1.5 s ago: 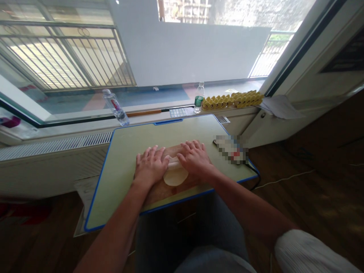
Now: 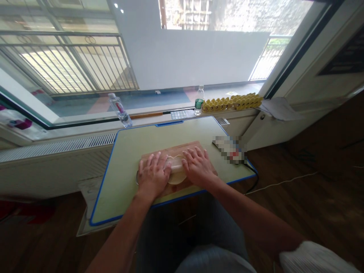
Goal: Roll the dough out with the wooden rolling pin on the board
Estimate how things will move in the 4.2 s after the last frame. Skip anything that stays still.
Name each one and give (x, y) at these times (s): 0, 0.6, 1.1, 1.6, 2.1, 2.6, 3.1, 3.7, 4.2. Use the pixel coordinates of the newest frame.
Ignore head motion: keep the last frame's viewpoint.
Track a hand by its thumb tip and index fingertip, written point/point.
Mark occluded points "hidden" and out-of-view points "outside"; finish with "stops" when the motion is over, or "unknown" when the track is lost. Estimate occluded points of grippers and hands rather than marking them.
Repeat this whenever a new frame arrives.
wooden rolling pin: (176, 168) (175, 161) (174, 159) (174, 163) (175, 172) (176, 166) (175, 167) (176, 166) (176, 163)
left hand: (169, 164)/(166, 156) (169, 154)/(165, 146) (168, 148)/(164, 142) (169, 156)/(166, 149) (170, 171)/(167, 160) (170, 163)/(167, 154) (171, 164)/(167, 155) (171, 160)/(169, 151) (171, 155)/(169, 148)
right hand: (183, 160)/(183, 152) (181, 151)/(182, 143) (180, 146)/(181, 139) (182, 153)/(182, 146) (183, 168)/(186, 156) (181, 161)/(185, 150) (181, 161)/(185, 151) (184, 155)/(184, 144) (185, 150)/(185, 141)

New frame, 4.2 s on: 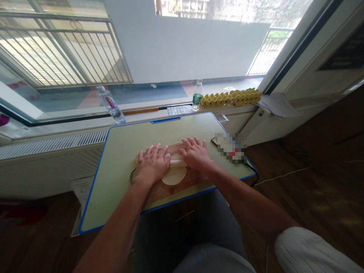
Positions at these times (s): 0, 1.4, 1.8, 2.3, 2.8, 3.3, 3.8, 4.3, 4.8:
wooden rolling pin: (173, 162) (174, 157) (173, 161) (173, 158) (174, 156) (173, 158) (173, 159) (172, 157) (173, 154)
left hand: (168, 155)/(166, 147) (169, 147)/(167, 140) (169, 153)/(167, 145) (170, 147)/(167, 141) (170, 143)/(168, 137) (169, 149)/(168, 143) (168, 151)/(168, 145) (170, 145)/(169, 141) (169, 141)/(168, 138)
right hand: (182, 149)/(182, 139) (180, 143)/(183, 136) (181, 149)/(182, 140) (180, 144)/(183, 137) (180, 138)/(184, 133) (180, 144)/(182, 139) (178, 149)/(180, 145) (178, 142)/(179, 140) (177, 138)/(180, 137)

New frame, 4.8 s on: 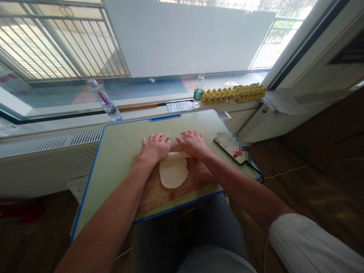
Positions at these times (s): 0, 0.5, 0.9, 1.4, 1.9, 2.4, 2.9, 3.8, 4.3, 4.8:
wooden rolling pin: (173, 155) (173, 156) (173, 160) (174, 170) (174, 179) (172, 171) (171, 184) (170, 181) (172, 179) (172, 170)
left hand: (169, 141)/(168, 137) (170, 144)/(169, 139) (169, 149)/(167, 143) (168, 168)/(165, 156) (169, 186)/(165, 169) (166, 173)/(164, 159) (170, 196)/(167, 175) (170, 192)/(166, 172) (169, 189)/(166, 171) (167, 172)/(165, 158)
right hand: (178, 138)/(181, 136) (178, 140)/(181, 138) (179, 148)/(181, 143) (180, 166)/(181, 156) (183, 180)/(184, 163) (179, 167)/(181, 152) (186, 189)/(187, 167) (184, 184)/(186, 163) (183, 182)/(185, 162) (180, 165)/(182, 152)

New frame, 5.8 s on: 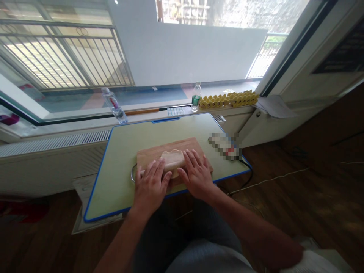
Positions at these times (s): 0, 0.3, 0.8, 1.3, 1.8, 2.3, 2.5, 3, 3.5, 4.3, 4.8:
wooden rolling pin: (171, 167) (171, 168) (170, 172) (171, 158) (171, 165) (171, 169) (172, 165) (171, 169) (172, 155) (172, 155) (172, 160)
left hand: (169, 174)/(166, 160) (168, 176)/(167, 161) (168, 180)/(167, 165) (167, 160)/(166, 151) (167, 171)/(166, 159) (168, 179)/(167, 165) (167, 170)/(166, 158) (169, 180)/(168, 164) (168, 154)/(167, 146) (168, 157)/(167, 148) (168, 167)/(167, 155)
right hand: (179, 169)/(183, 153) (181, 172)/(184, 155) (182, 182)/(185, 162) (175, 161)/(180, 146) (178, 171)/(183, 154) (181, 180)/(184, 160) (179, 171)/(182, 155) (181, 180)/(184, 161) (173, 155)/(178, 143) (174, 159)/(180, 145) (175, 168)/(181, 151)

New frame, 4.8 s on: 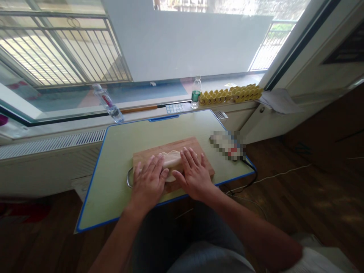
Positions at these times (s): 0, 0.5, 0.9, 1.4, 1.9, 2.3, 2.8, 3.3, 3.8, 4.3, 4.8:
wooden rolling pin: (170, 163) (168, 169) (169, 155) (168, 158) (168, 165) (167, 155) (165, 151) (166, 166) (168, 157) (166, 166) (173, 165)
left hand: (166, 170)/(165, 157) (166, 182)/(167, 165) (164, 153)/(165, 145) (162, 162)/(163, 151) (163, 174)/(164, 160) (163, 154)/(163, 144) (160, 145)/(159, 136) (166, 176)/(166, 160) (164, 162)/(164, 150) (156, 182)/(153, 167) (159, 174)/(160, 166)
right hand: (173, 171)/(180, 152) (173, 192)/(183, 162) (166, 163)/(177, 142) (165, 173)/(176, 148) (166, 195)/(178, 159) (162, 170)/(174, 145) (159, 149)/(169, 136) (170, 191)/(178, 159) (167, 166)/(175, 149) (185, 184)/(185, 166) (188, 168)/(188, 152)

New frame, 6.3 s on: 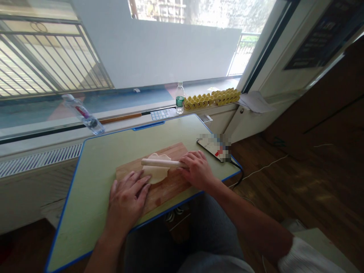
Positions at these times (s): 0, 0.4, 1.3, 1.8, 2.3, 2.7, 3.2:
wooden rolling pin: (167, 164) (160, 167) (158, 173) stops
left hand: (147, 185)/(150, 178) (142, 163)/(141, 156) (142, 169)/(141, 160) (142, 170)/(143, 160) (143, 170)/(142, 160) (147, 151)/(144, 145) (149, 152)/(147, 149)
right hand: (178, 169)/(179, 164) (174, 171)/(173, 163) (169, 171)/(173, 155) (168, 174)/(173, 156) (167, 168)/(171, 154) (167, 151)/(170, 143) (171, 157)/(171, 147)

